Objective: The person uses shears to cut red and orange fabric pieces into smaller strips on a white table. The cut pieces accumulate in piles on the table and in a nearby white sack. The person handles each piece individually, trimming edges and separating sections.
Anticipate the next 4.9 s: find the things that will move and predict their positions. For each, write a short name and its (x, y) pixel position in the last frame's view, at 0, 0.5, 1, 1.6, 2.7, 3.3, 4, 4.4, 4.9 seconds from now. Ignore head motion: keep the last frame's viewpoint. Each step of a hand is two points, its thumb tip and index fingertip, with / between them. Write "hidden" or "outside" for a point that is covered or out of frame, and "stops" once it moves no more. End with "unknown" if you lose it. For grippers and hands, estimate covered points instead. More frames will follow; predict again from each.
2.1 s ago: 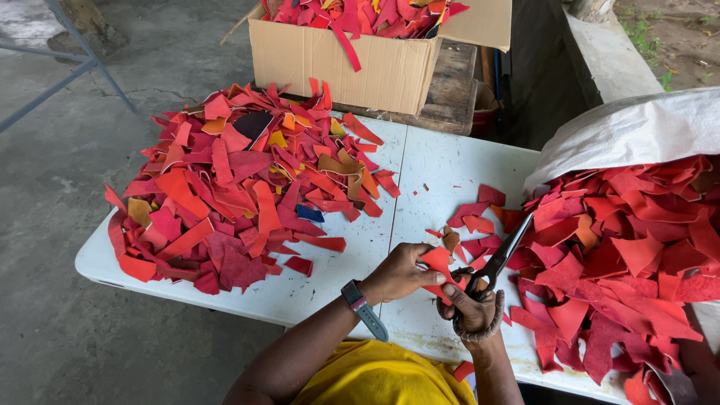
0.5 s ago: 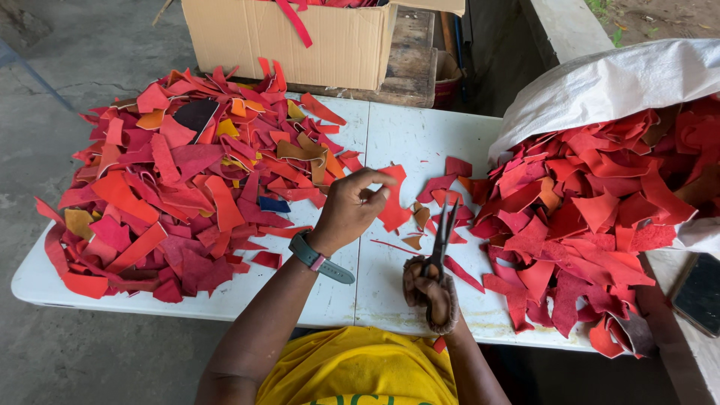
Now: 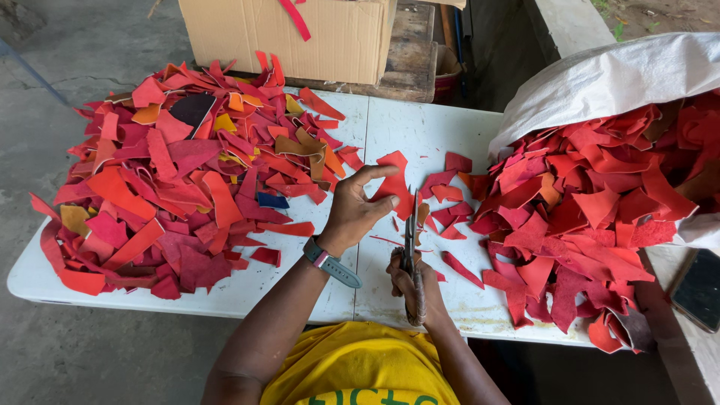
black metal shears: (409, 250) (413, 249) (421, 251) (427, 262) (560, 251) (565, 252) (493, 251) (481, 245) (502, 248)
angular bright red fabric piece: (395, 183) (404, 186) (416, 206) (422, 225) hidden hidden hidden hidden hidden
tapered dark red fabric strip: (462, 269) (462, 269) (462, 269) (462, 269) (462, 269) (449, 260) (432, 249) (421, 209) (355, 161)
left hand: (396, 199)/(397, 170) (409, 203)/(410, 168) (417, 225)/(422, 190) (425, 240)/(433, 205) (429, 338)/(449, 304) (451, 262)/(461, 254) (430, 242)/(438, 238) (418, 225)/(426, 200) (365, 200)/(357, 152)
right hand: (394, 272)/(392, 269) (399, 267)/(396, 267) (406, 263)/(402, 267) (411, 264)/(410, 277) (541, 254)/(531, 266) (544, 256)/(533, 268) (478, 258)/(468, 271) (456, 251)/(452, 265) (474, 254)/(472, 272)

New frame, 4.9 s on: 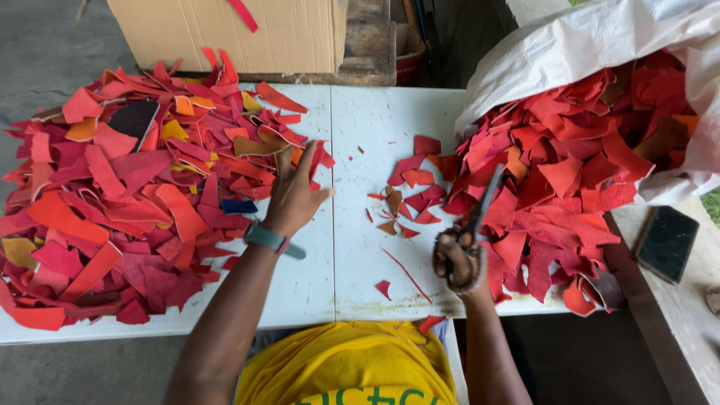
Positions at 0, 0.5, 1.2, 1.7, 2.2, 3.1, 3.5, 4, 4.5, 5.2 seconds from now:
black metal shears: (472, 228) (495, 222) (481, 229) (473, 230) (470, 230) (394, 238) (391, 239) (392, 237) (398, 235) (407, 240)
tapered dark red fabric strip: (316, 158) (313, 172) stops
long curved crimson fabric piece: (404, 168) (404, 168) (404, 168) (414, 202) (402, 202) (377, 159) (376, 157) (379, 166) (392, 185) (402, 204)
left hand: (332, 196)/(317, 148) (420, 339)/(446, 289) (403, 184)/(396, 174) (403, 208)/(393, 200) (390, 206)/(394, 201) (379, 185)/(378, 148) (377, 184)/(376, 152) (380, 192)/(380, 161) (394, 209)/(394, 179) (406, 217)/(408, 186)
right hand: (446, 238)/(447, 256) (470, 230)/(467, 239) (457, 236)/(455, 249) (450, 233)/(450, 251) (444, 235)/(444, 253) (382, 263)/(378, 253) (379, 261)/(374, 251) (380, 257)/(378, 254) (385, 256)/(382, 258) (393, 253)/(390, 261)

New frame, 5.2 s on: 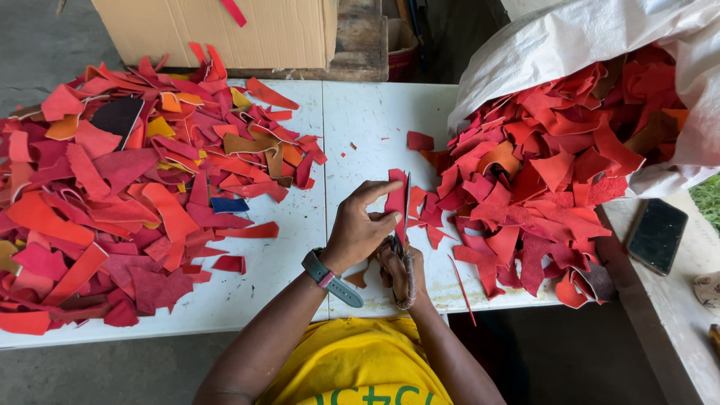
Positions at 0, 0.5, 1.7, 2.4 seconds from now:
black metal shears: (401, 239) (407, 230) (506, 220) (443, 213)
long curved crimson fabric piece: (396, 202) (402, 211) (272, 172) (272, 172)
small orange-red fabric piece: (416, 200) (416, 200) (424, 194) (403, 211)
left hand: (399, 215)/(401, 184) (401, 226)/(403, 196) (424, 203)/(412, 195) (395, 219)/(394, 192)
right hand: (387, 252)/(384, 260) (392, 245)/(388, 254) (490, 230)/(480, 243) (408, 225)/(412, 233)

